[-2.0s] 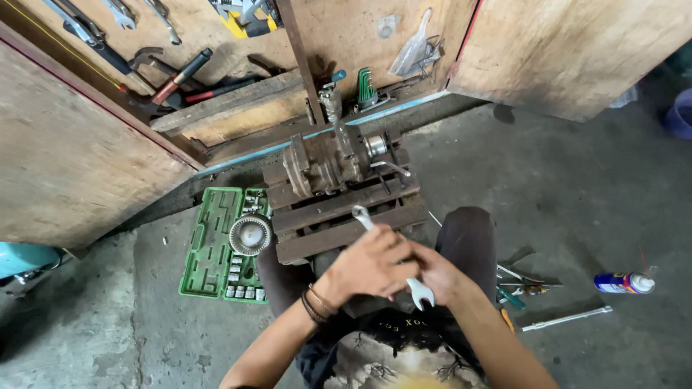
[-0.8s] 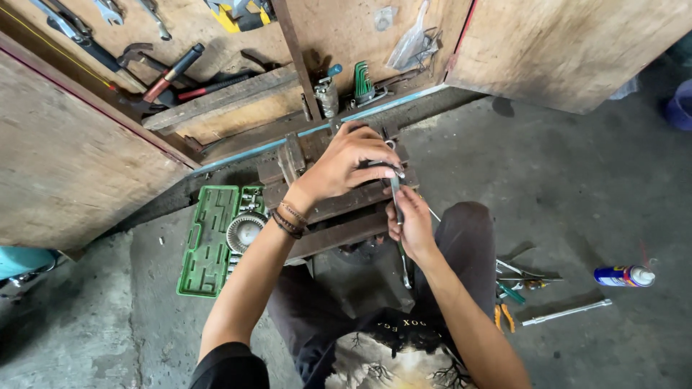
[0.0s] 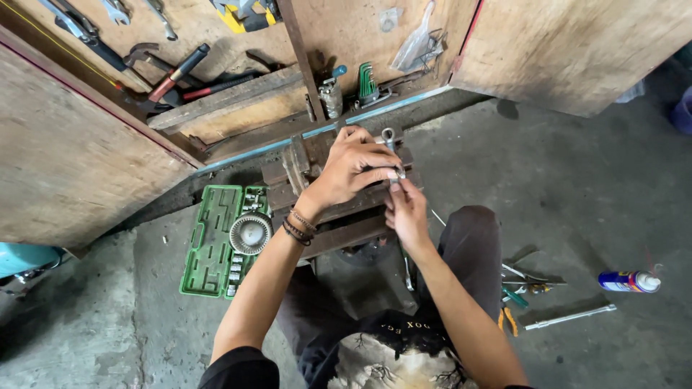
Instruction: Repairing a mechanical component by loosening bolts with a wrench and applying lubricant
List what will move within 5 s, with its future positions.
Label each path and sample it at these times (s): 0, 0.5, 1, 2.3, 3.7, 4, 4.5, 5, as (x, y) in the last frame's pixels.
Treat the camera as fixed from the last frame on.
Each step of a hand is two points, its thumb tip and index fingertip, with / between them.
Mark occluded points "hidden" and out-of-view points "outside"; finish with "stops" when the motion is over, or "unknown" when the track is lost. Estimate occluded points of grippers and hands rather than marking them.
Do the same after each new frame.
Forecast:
silver combination wrench: (395, 171) (451, 166) (411, 166) (436, 219) (426, 208) (421, 199) (378, 205) (363, 197)
left hand: (397, 175)/(402, 166) (395, 175)/(400, 165) (394, 173)/(400, 164) (386, 169)/(392, 165) (386, 169)/(390, 165) (386, 167)/(388, 164) (383, 164)/(388, 163) (389, 176)/(385, 165)
right hand: (394, 184)/(388, 184) (445, 173)/(438, 170) (408, 179)/(401, 185) (444, 255)/(445, 221) (439, 230)/(434, 219) (420, 231)/(426, 217) (357, 218)/(363, 223) (343, 197)/(336, 208)

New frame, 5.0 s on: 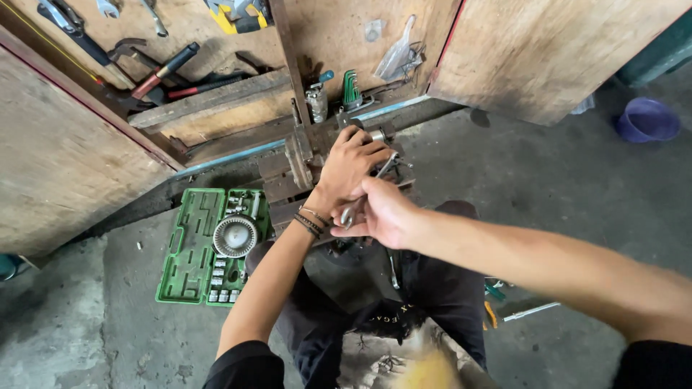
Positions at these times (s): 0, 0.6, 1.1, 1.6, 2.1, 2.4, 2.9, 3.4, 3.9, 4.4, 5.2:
left hand: (394, 169)/(388, 159) (380, 170)/(380, 175) (397, 180)/(384, 167) (376, 140)/(360, 118) (361, 124)/(353, 125) (369, 136)/(351, 119) (364, 152)/(341, 123) (366, 147)/(348, 125) (356, 140)/(348, 124) (374, 123)/(359, 130) (360, 123)/(354, 132)
right hand: (351, 189)/(343, 199) (332, 140)/(359, 148) (363, 96)/(377, 128) (350, 105)/(374, 142) (358, 122)/(375, 158) (353, 105)/(369, 142) (356, 102)/(374, 135) (350, 99)/(367, 137) (363, 90)/(377, 128) (355, 95)/(370, 134) (344, 119)/(359, 154)

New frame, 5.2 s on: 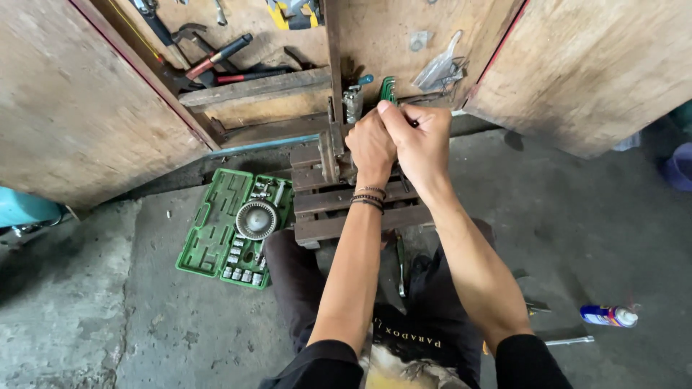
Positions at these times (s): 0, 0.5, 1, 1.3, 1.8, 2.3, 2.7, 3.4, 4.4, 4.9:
left hand: (396, 117)/(389, 125) (395, 109)/(390, 120) (417, 153)/(403, 112) (373, 146)/(358, 125) (365, 130)/(352, 134) (356, 120)/(350, 130) (361, 125)/(350, 127) (407, 140)/(391, 122) (396, 127)/(382, 121) (397, 123)/(385, 118)
right hand: (384, 108)/(393, 144) (400, 104)/(402, 142) (401, 101)/(401, 134) (398, 102)/(406, 139) (394, 94)/(408, 131) (384, 106)/(397, 140) (445, 60)/(447, 84) (423, 78)/(428, 110) (377, 105)/(388, 140) (394, 96)/(401, 129)

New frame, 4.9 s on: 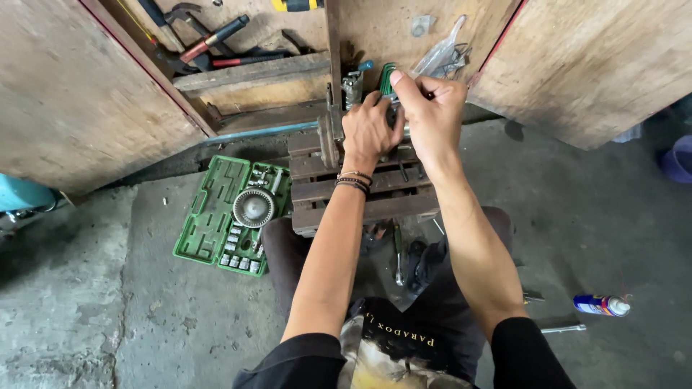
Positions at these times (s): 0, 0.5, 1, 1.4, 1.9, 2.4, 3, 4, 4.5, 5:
rusty metal mechanical housing with shiny hub: (361, 137) (361, 135) (365, 139) (369, 134) (372, 136) (369, 138) (370, 137) (374, 136) stops
L-shaped steel hex key: hidden hidden hidden hidden hidden hidden hidden (424, 157) (424, 157) (438, 185)
left hand: (399, 108)/(387, 104) (392, 109)/(386, 108) (401, 120)/(389, 106) (392, 143)/(383, 104) (390, 149)/(376, 104) (389, 152)/(368, 110) (390, 154)/(371, 108) (389, 147)/(374, 106) (391, 151)/(377, 105) (396, 156)/(379, 109)
right hand: (399, 78)/(405, 112) (398, 90)/(409, 125) (411, 72)/(419, 105) (420, 67)/(429, 102) (419, 74)/(431, 112) (418, 91)/(426, 130) (416, 101)/(425, 136) (579, 55)/(558, 93) (540, 142)/(534, 143) (413, 153)/(420, 162)

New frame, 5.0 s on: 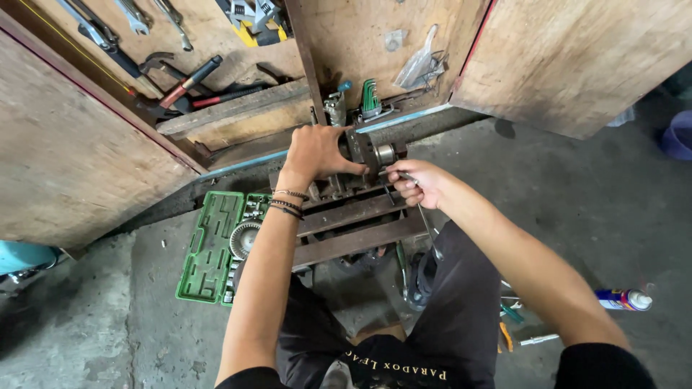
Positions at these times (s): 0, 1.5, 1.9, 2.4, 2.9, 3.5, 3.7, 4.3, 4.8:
rusty metal mechanical housing with shiny hub: (348, 159) (334, 158) (333, 162) (350, 163) (322, 180) (307, 183) (308, 180) (319, 176) (317, 176)
L-shaped steel hex key: (416, 197) (407, 194) (494, 224) (501, 261) (385, 221) (389, 240) (375, 238) (389, 229) (395, 231)
left hand: (368, 173)/(349, 130) (340, 180)/(329, 129) (338, 195)/(323, 137) (350, 188)/(343, 137) (329, 210)/(313, 153) (316, 210)/(291, 156) (315, 211)/(290, 157) (322, 203)/(289, 157) (319, 204)/(284, 161)
right hand: (388, 167)/(396, 176) (388, 147)/(387, 173) (486, 171)/(479, 196) (499, 225)/(487, 238) (359, 169)/(359, 187) (355, 213)/(349, 210) (344, 205)/(340, 211) (359, 193)/(357, 203) (363, 197)/(356, 181)

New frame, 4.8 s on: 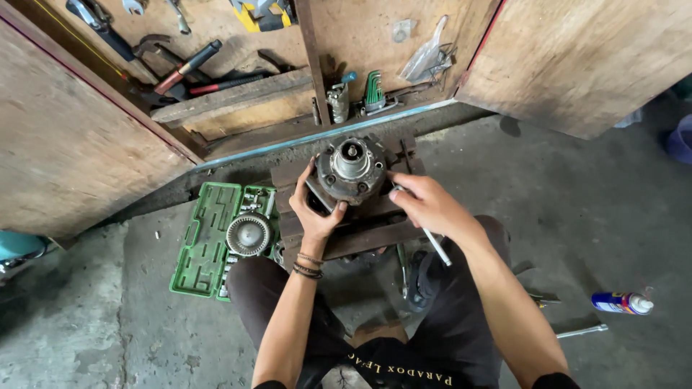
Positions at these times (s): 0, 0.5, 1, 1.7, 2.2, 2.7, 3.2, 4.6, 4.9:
silver combination wrench: hidden (446, 190) (421, 191) (394, 186) (389, 184) (392, 173) (391, 169) hidden hidden
L-shaped steel hex key: (428, 234) (450, 170) (446, 176) (417, 190) hidden hidden hidden hidden hidden
left hand: (350, 205)/(313, 160) (348, 205)/(309, 162) (424, 214)/(412, 192) (401, 219)/(391, 195) (398, 218)/(386, 192) (396, 213)/(384, 187) (398, 214)/(385, 181) (530, 281)/(535, 255) (478, 293)/(476, 288)
right hand: (395, 198)/(386, 182) (430, 122)/(421, 130) (418, 140)/(407, 131) (416, 149)/(406, 151) (386, 169)/(388, 158) (389, 173)/(390, 166) (391, 183)/(390, 173) (588, 259)/(620, 262) (600, 263)/(648, 269)

